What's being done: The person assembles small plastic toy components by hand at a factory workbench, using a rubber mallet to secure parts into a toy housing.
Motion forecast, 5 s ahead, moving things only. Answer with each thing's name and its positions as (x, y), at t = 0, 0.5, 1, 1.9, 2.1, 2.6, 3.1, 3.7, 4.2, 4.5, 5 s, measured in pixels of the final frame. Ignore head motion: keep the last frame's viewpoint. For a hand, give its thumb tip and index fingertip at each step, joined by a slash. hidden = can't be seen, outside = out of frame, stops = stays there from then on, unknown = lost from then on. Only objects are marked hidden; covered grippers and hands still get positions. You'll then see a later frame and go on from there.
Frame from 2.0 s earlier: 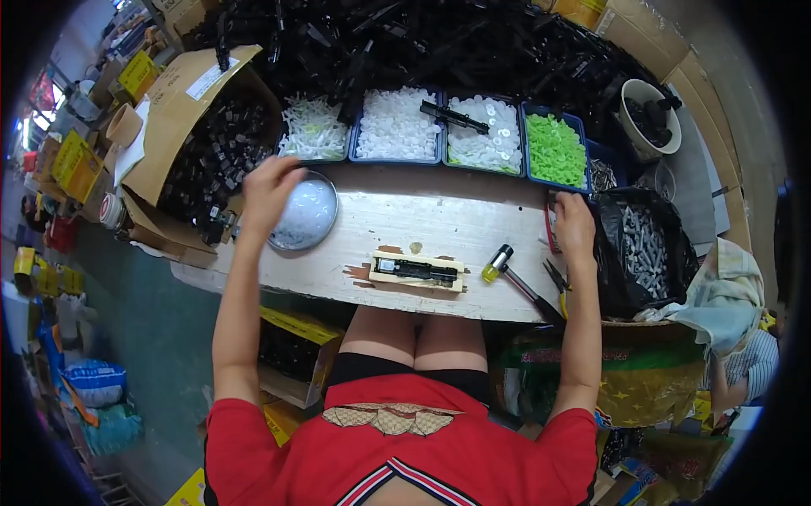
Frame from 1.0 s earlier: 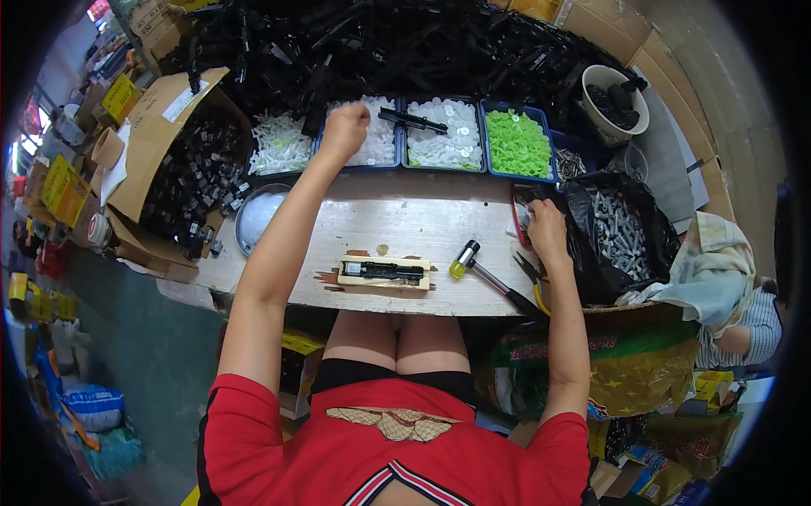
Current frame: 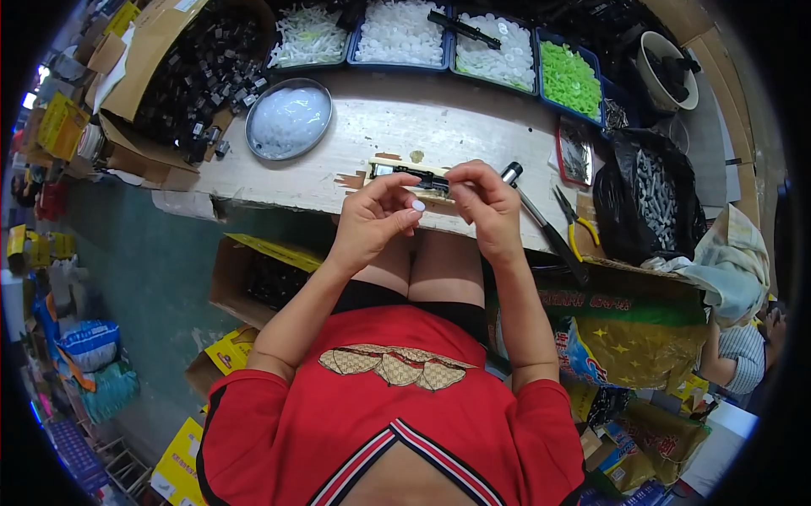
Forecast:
small white plastic gear: hidden hidden hidden hidden hidden hidden hidden (479, 43) (440, 176) (422, 212) (427, 214)
left hand: (417, 213)/(417, 180) (427, 220)/(426, 181) (421, 216)/(425, 186) (386, 168)/(388, 157) (390, 168)/(394, 158) (403, 175)/(395, 166) (474, 68)/(474, 65) (477, 49)/(481, 43) (434, 168)/(442, 164) (414, 218)/(427, 203) (422, 218)/(433, 205)
right hand: (453, 187)/(447, 177) (438, 200)/(434, 190) (438, 202)/(437, 191) (422, 177)/(424, 173) (412, 175)/(415, 170) (442, 166)/(443, 160) (506, 189)/(507, 182) (533, 178)/(535, 174) (483, 171)/(487, 158) (434, 196)/(435, 184) (434, 199)/(437, 188)

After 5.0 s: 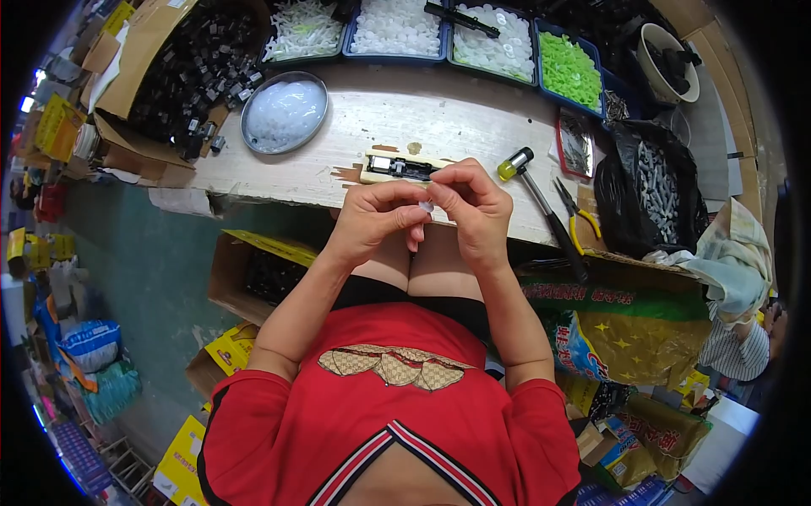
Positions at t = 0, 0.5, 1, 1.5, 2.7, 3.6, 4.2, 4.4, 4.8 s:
small white plastic gear: (426, 206) (418, 189) (408, 172) hidden hidden hidden hidden hidden hidden
small green plastic gear: hidden hidden hidden hidden hidden (435, 178) (445, 196) (442, 198) (432, 195)
thin metal pin: hidden hidden hidden hidden hidden (546, 141) (469, 182) (454, 188) (437, 191)
left hand: (420, 210)/(431, 196) (406, 191)/(414, 184) (397, 180)/(403, 156) (399, 180)/(401, 161) (570, 71)/(563, 72) (431, 185)/(440, 175) (444, 204)/(451, 192) (438, 206)/(447, 194) (431, 204)/(436, 193)
right hand: (432, 190)/(435, 179) (428, 199)/(430, 188) (421, 179)/(418, 172) (478, 170)/(477, 164) (563, 135)/(560, 134) (555, 141)/(554, 139) (480, 179)/(476, 170) (462, 184)/(458, 176) (443, 192)/(440, 185)

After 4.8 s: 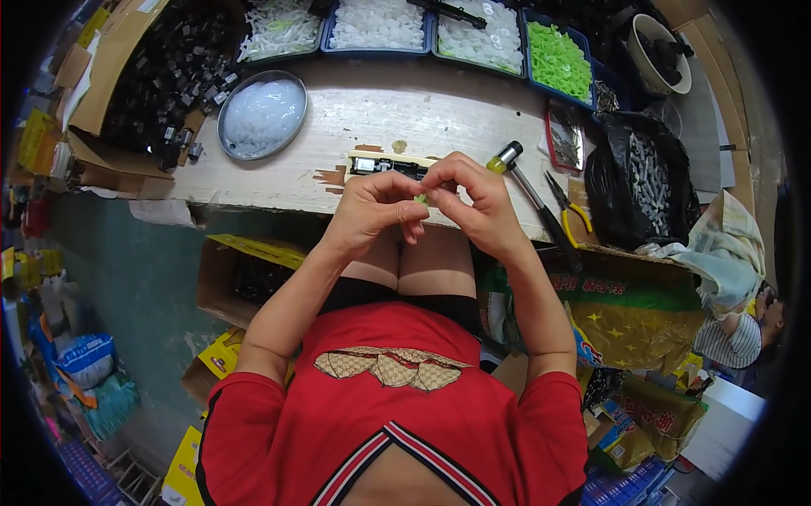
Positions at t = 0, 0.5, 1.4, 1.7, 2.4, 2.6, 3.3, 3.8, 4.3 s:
small green plastic gear: (421, 199) (413, 184) (396, 171) stops
pale green plastic plunger: hidden hidden hidden hidden hidden hidden (254, 29) (245, 116) (254, 112)
gray plastic cylinder: hidden hidden hidden hidden hidden hidden hidden (665, 190) (593, 166)
left hand: (420, 207)/(425, 194) (414, 193)/(410, 185) (392, 180)/(390, 177) (392, 179)/(392, 173) (383, 146)/(382, 132) (293, 39)/(286, 31) (247, 30)/(248, 27) (242, 122)/(242, 116) (247, 116)/(250, 107)
right hand: (433, 195)/(429, 187) (429, 195)/(426, 183) (415, 178)/(413, 174) (422, 173)/(424, 168) (657, 200)/(662, 190) (640, 205)/(646, 195) (645, 207)/(651, 197) (676, 187)/(679, 173) (595, 178)/(598, 161)

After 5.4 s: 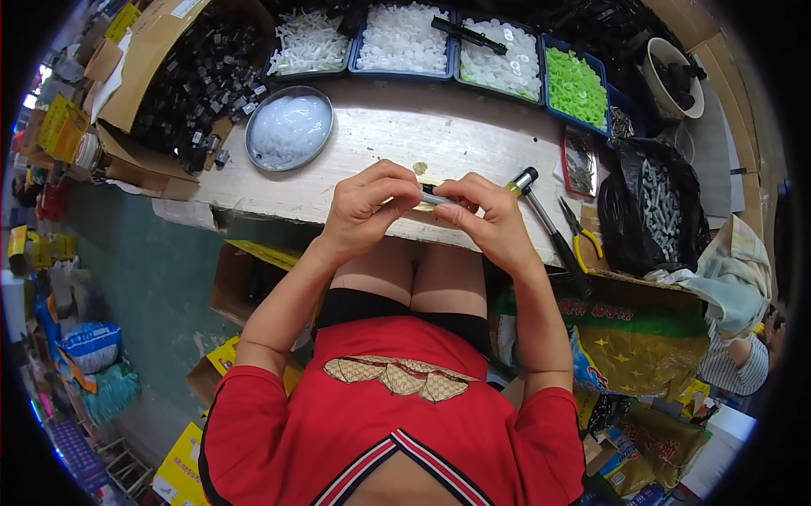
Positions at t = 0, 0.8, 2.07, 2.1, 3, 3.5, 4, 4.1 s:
black toy housing cover: hidden hidden hidden hidden (579, 25) (577, 26) (457, 154) (435, 165)
gray plastic cylinder: (436, 200) (447, 195) stops
left hand: (412, 205)/(419, 195) (417, 201)/(419, 179) (418, 200)/(415, 197) (417, 201)/(413, 198) (410, 209)/(409, 203) (411, 208)/(410, 196) (415, 169)/(418, 142) (399, 181)/(402, 155)
right hand: (442, 213)/(441, 196) (459, 203)/(458, 198) (461, 200)/(470, 203) (460, 200)/(469, 204) (563, 15)/(578, 24) (587, 28)/(583, 13) (496, 166)/(508, 131) (482, 180)/(495, 143)

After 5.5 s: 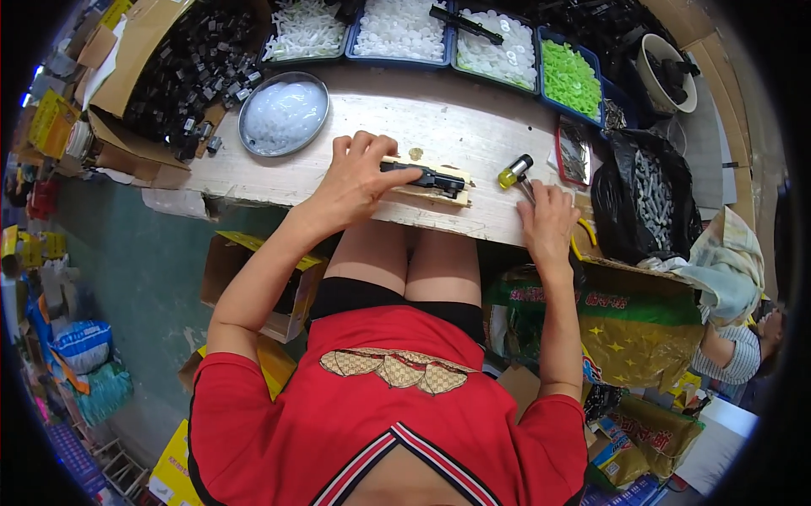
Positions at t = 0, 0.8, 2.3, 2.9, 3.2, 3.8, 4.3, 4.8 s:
mallet with yellow and black head: (542, 214) (498, 224) (464, 156) (496, 183) (497, 216) (543, 217) (536, 206) (536, 206)
black toy housing half: (419, 183) (419, 183) (419, 183) (419, 183) (419, 183) (424, 179) (448, 88) (450, 87)
black toy housing cover: (421, 176) (424, 177) (412, 174) (419, 175) (418, 173) (425, 174) (447, 85) (450, 84)
left hand: (380, 185)/(418, 170) (385, 179)/(420, 176) (419, 220)/(434, 192) (417, 214)/(430, 189) (411, 203)/(422, 187) (407, 182)/(422, 167) (439, 110)/(435, 110) (227, 139)/(224, 129)
right hand: (526, 200)/(534, 182) (474, 199)/(480, 196) (437, 138)/(440, 137) (466, 157)/(472, 164) (468, 194)/(479, 197) (524, 187)/(528, 184) (506, 103)/(504, 83) (465, 22)/(455, 6)

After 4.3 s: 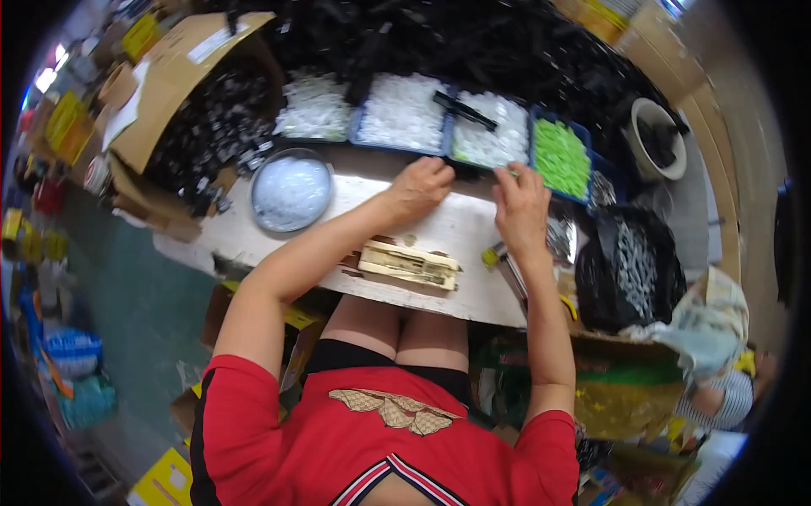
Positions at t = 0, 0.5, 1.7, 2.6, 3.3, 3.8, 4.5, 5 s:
black toy housing half: (465, 110) (477, 107) (396, 263) (416, 265) stops
small white plastic gear: hidden hidden hidden hidden hidden (397, 100) (415, 270) (409, 271)
small black and silver motor: hidden (229, 186) hidden (383, 253) (383, 253) (383, 253) hidden hidden
left hand: (441, 194)/(438, 192) (244, 197)/(241, 187) (391, 243)/(389, 245) (402, 166)/(395, 156) (402, 110)/(399, 100) (392, 101)/(400, 98) (413, 275)/(419, 255) (410, 276)/(413, 242)
right hand: (503, 191)/(503, 172) (472, 106)/(465, 89) (414, 267)/(411, 248) (564, 240)/(567, 229) (574, 242)/(573, 238) (578, 239)/(579, 235) (435, 259)/(434, 253) (418, 262)/(418, 260)

